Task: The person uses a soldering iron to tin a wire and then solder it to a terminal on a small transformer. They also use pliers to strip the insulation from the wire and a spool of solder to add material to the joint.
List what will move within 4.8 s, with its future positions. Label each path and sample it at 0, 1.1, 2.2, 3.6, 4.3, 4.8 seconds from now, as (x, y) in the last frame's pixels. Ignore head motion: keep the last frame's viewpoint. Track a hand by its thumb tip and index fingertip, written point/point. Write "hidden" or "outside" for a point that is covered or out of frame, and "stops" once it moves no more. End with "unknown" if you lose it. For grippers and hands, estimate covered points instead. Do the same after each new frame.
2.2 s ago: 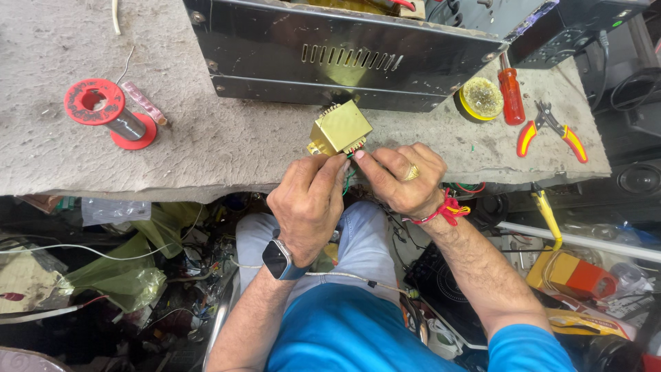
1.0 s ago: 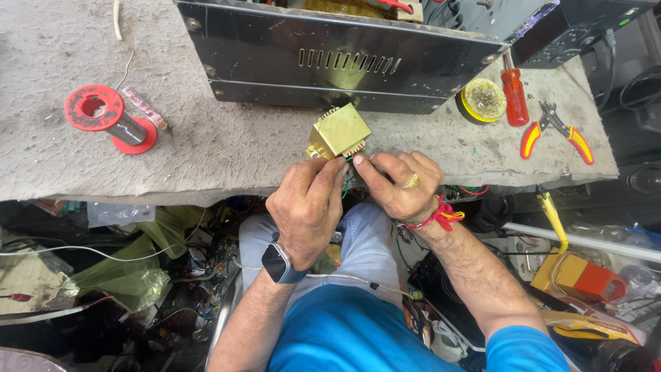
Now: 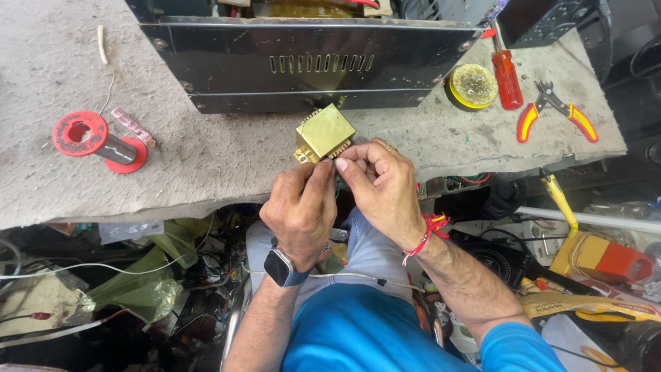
red solder spool: (103, 145) (199, 185) (369, 222) (301, 211) (309, 205) (306, 203)
round yellow flux tin: (472, 88) (520, 102) (403, 188) (449, 99) stops
yellow soldering iron: (557, 195) (557, 195) (557, 195) (557, 195) (615, 216) (443, 130)
thin green wire: (338, 186) (328, 165) stops
left hand: (333, 171)/(327, 159) (212, 188)/(154, 149) (392, 207)/(387, 197) (325, 186)/(313, 183) (327, 184)/(316, 183) (322, 182)/(310, 179)
right hand: (343, 164)/(346, 157) (484, 123)/(556, 89) (390, 209)/(436, 160) (585, 211)/(535, 199) outside/(635, 213) (471, 113)/(459, 119)

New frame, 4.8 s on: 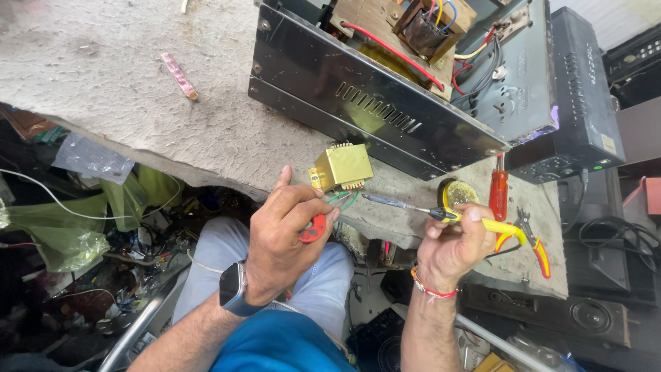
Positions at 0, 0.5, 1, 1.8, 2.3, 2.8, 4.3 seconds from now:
yellow soldering iron: (450, 216) (441, 207) (439, 203) stops
right hand: (479, 213)/(467, 213) (467, 202)/(457, 204) (466, 199)/(454, 201) (464, 201)/(452, 201) (464, 205)/(454, 201) stops

